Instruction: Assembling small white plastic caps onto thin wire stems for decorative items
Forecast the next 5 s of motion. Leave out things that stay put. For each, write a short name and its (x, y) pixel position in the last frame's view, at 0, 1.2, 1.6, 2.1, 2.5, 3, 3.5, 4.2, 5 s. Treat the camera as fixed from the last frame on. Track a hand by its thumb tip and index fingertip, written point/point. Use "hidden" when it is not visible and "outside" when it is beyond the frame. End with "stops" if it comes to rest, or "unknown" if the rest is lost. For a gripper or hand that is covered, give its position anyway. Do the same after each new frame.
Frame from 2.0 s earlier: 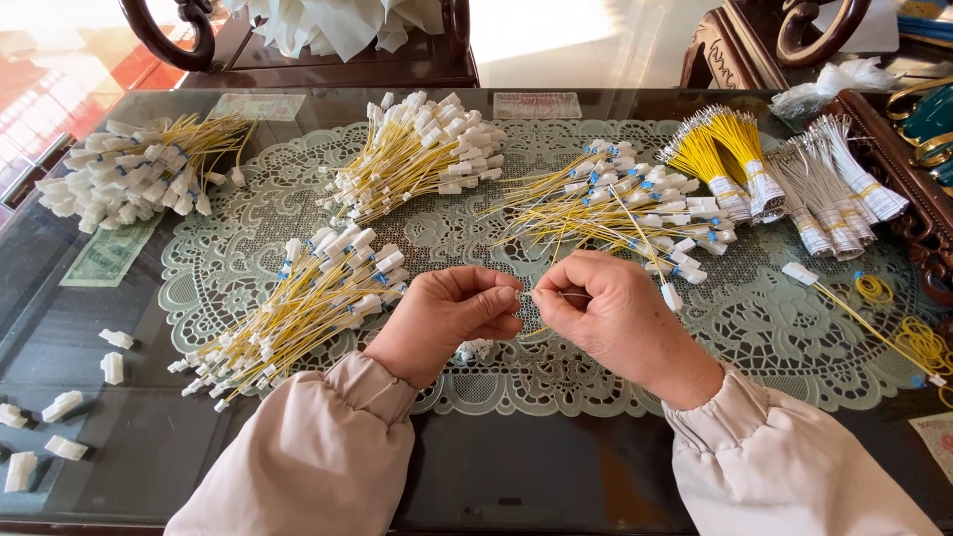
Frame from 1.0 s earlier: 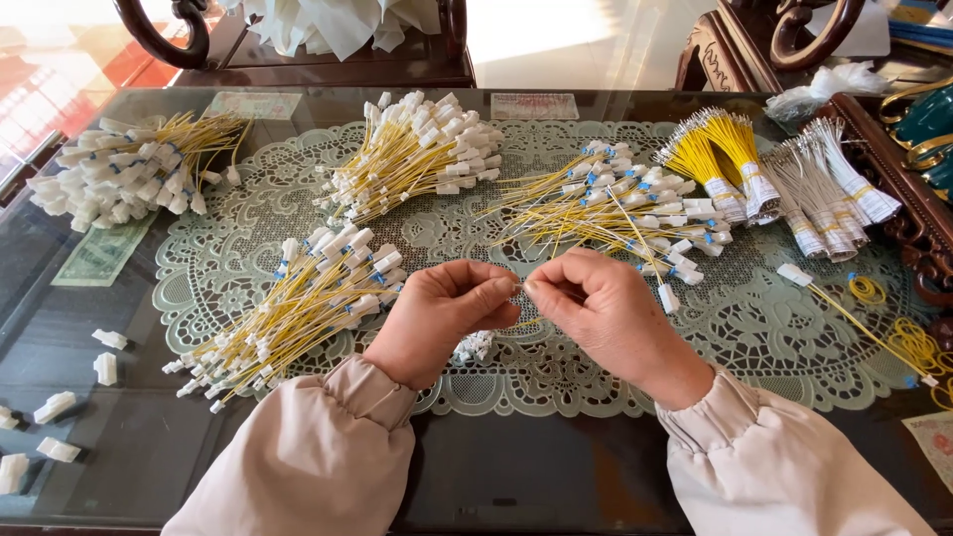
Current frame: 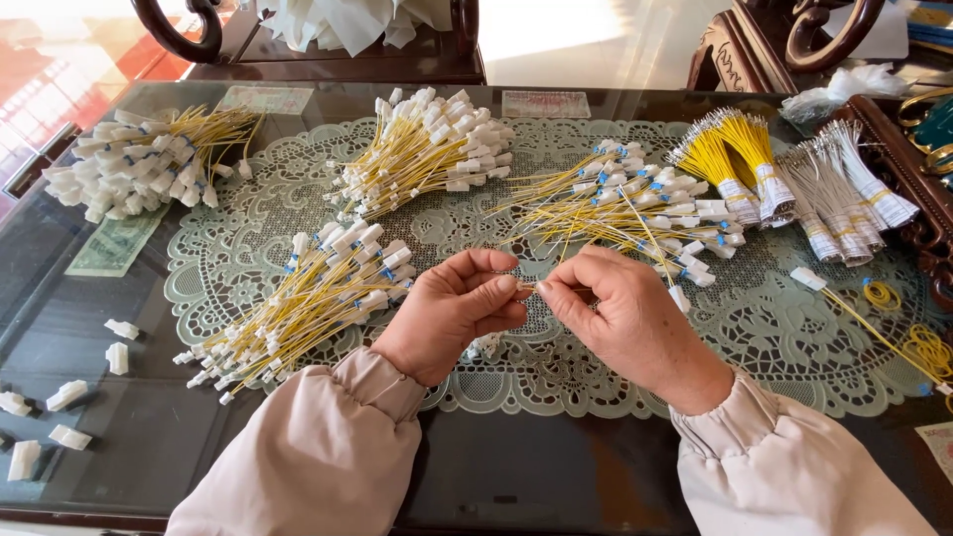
yellow and white wire with connector: (533, 286) (393, 283) (338, 308) hidden hidden hidden hidden hidden hidden
yellow and white wire with connector: (652, 243) (652, 243) (644, 249) (569, 375) (597, 380) (528, 318) (520, 290) (522, 295) (537, 320)
left hand: (511, 280)/(513, 267) (432, 246)/(419, 217) (256, 308)/(255, 297) (566, 379)/(557, 344) (537, 371)/(532, 384) (511, 319)/(511, 317) (493, 300)/(492, 309) (507, 296)/(508, 301) (474, 299)/(467, 304)
right hand: (548, 283)/(551, 299) (627, 243)/(628, 228) (675, 286)/(686, 303) (602, 391)/(614, 361) (642, 391)/(656, 344) (543, 323)/(535, 309) (530, 284)/(526, 306) (529, 290)/(525, 306) (540, 295)/(535, 292)

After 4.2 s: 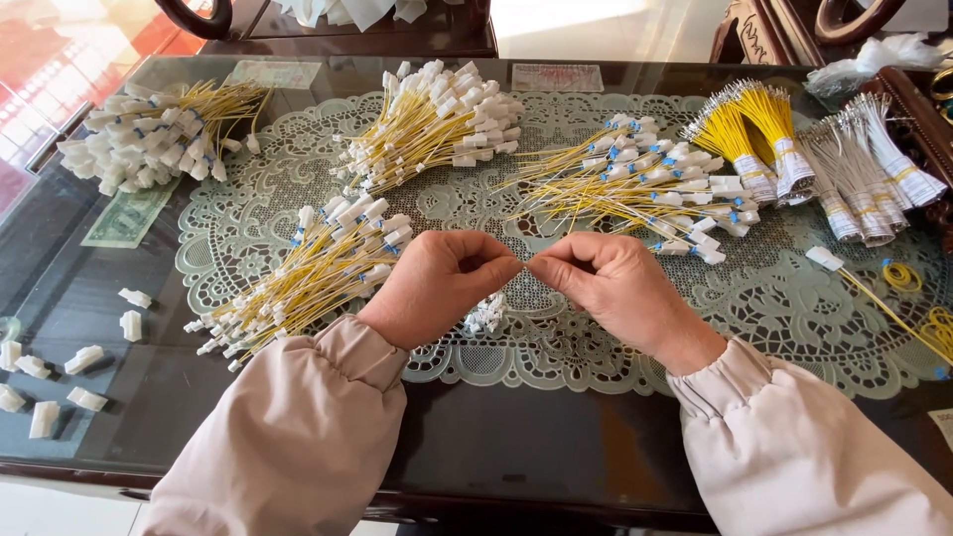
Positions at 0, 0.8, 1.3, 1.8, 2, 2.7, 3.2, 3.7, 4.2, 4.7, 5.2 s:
yellow and white wire with connector: (527, 265) (543, 290) (554, 293) (556, 298) (556, 297) (548, 291) (537, 264) (540, 266) (547, 262) stops
left hand: (513, 266)/(514, 272) (481, 272)/(474, 277) (525, 260)/(529, 250) stops
right hand: (534, 260)/(530, 276) (546, 266)/(541, 264) (554, 261)/(547, 271) (556, 263)/(549, 276) (555, 264)/(549, 277) (554, 264)/(540, 274) (553, 256)/(549, 265) (549, 263)/(553, 271) (549, 261)/(551, 267) stops

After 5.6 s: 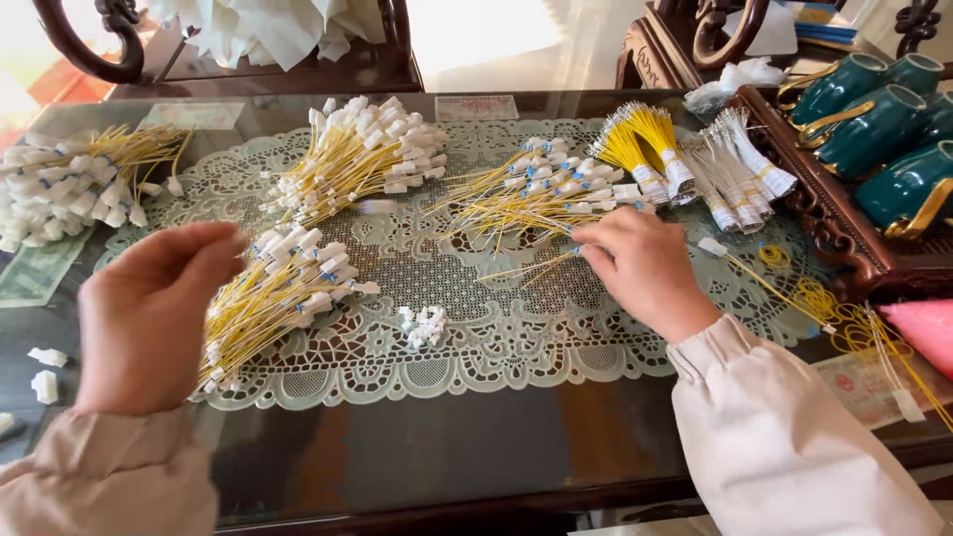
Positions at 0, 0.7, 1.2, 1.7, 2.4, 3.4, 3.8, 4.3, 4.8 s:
yellow and white wire with connector: (533, 266) (528, 265) (532, 346) (500, 311) (463, 288) (476, 323) (492, 306) stops
left hand: (240, 250)/(235, 234) (283, 316)/(281, 285) (523, 347)/(529, 351) (422, 331)/(429, 337) (444, 292)/(444, 297) (406, 310)/(405, 313) (444, 284)/(447, 274) (461, 284)/(467, 278) (460, 284)/(469, 280)
right hand: (584, 248)/(574, 238) (582, 263)/(588, 259) (561, 362)/(550, 370) (572, 308)/(568, 300) (466, 280)/(468, 295) (471, 308)/(469, 303) (488, 284)/(484, 286) (489, 283)/(487, 287) (492, 282)/(489, 292)

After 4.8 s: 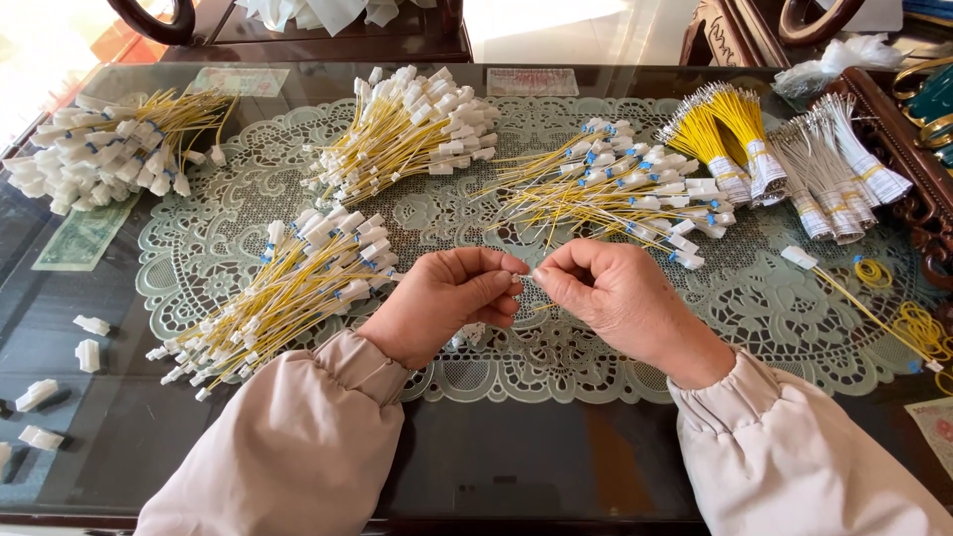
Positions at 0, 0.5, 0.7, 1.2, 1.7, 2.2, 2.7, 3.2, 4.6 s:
yellow and white wire with connector: (542, 304) (540, 306) (539, 308) (530, 283) (532, 268) (532, 273) (527, 273) (529, 273) (321, 279)
small white plastic cap: (517, 278) (518, 280) (520, 282) (521, 283) (506, 270) (501, 260) (512, 273) (514, 272) hidden
left hand: (509, 278)/(519, 274) (511, 279)/(521, 274) (511, 282)/(522, 275) (509, 282)/(524, 276) (498, 265)/(511, 264) (492, 256)/(500, 250) (505, 267)/(512, 259) (505, 268)/(513, 258) (238, 295)/(235, 282)
right hand: (546, 279)/(542, 290) (545, 280)/(541, 294) (543, 278)/(541, 297) (538, 279)/(541, 300) (545, 259)/(532, 279) (550, 269)/(534, 295) (537, 263)/(540, 280) (541, 266)/(544, 282) (674, 263)/(687, 252)

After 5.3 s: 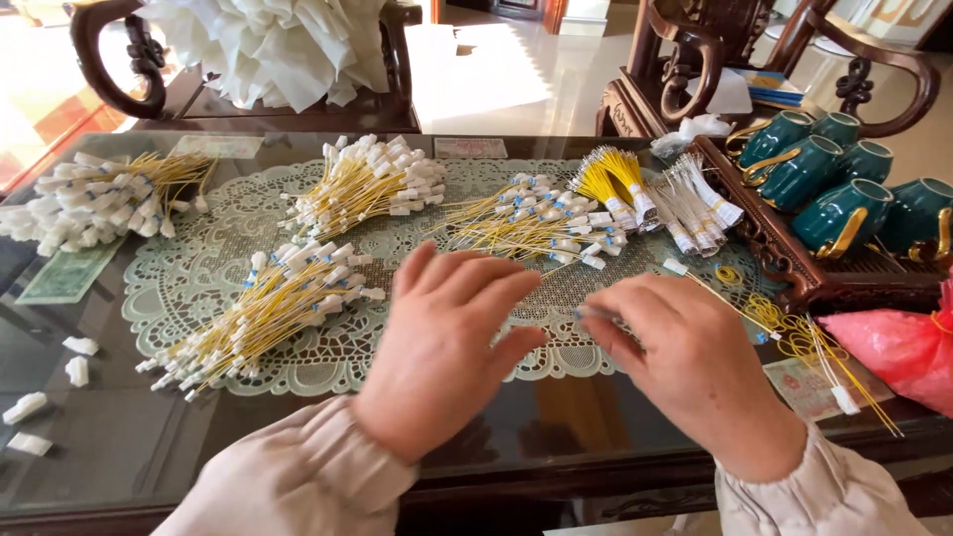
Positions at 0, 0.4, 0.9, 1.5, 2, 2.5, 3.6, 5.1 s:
yellow and white wire with connector: (551, 308) (529, 320) (470, 289) (469, 280) (470, 305) (479, 265) (479, 275) (475, 281)
left hand: (541, 331)/(534, 280) (465, 317)/(459, 325) (463, 290)/(463, 287) (418, 298)/(421, 287) (417, 295)/(417, 297) (453, 267)/(465, 257) (459, 269)/(461, 267) (464, 278)/(464, 275)
right hand: (587, 316)/(599, 311) (600, 328)/(602, 321) (471, 296)/(468, 300) (473, 277)/(472, 287) (474, 292)/(470, 293) (488, 266)/(485, 274) (486, 275)/(488, 287) (481, 277)/(484, 291)

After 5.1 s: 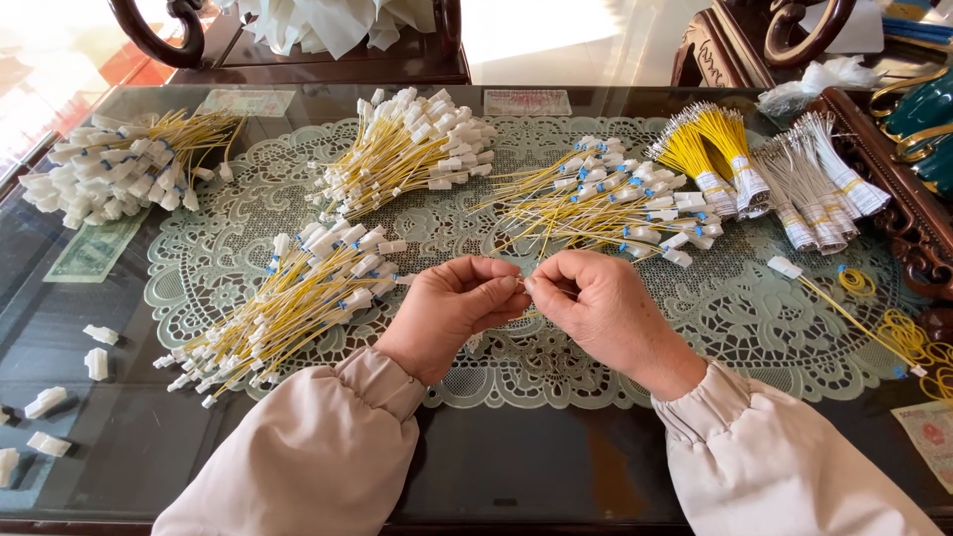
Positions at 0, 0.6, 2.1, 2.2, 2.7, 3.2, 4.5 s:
yellow and white wire with connector: (527, 286) (523, 271) (333, 272) (328, 286) hidden hidden hidden
yellow and white wire with connector: hidden hidden (610, 241) (605, 242) (601, 288) (622, 374) (528, 279)
small white plastic cap: (520, 283) (505, 267) hidden hidden hidden hidden hidden
left hand: (513, 280)/(513, 275) (498, 265)/(501, 260) (255, 268)/(246, 263) (234, 302)/(230, 296) (396, 333)/(381, 279) (559, 369)/(562, 371) (467, 317)/(464, 298)
right hand: (535, 284)/(538, 302) (536, 275)/(534, 297) (668, 258)/(672, 251) (658, 263)/(669, 249) (688, 294)/(703, 289) (691, 379)/(693, 390) (528, 278)/(523, 291)

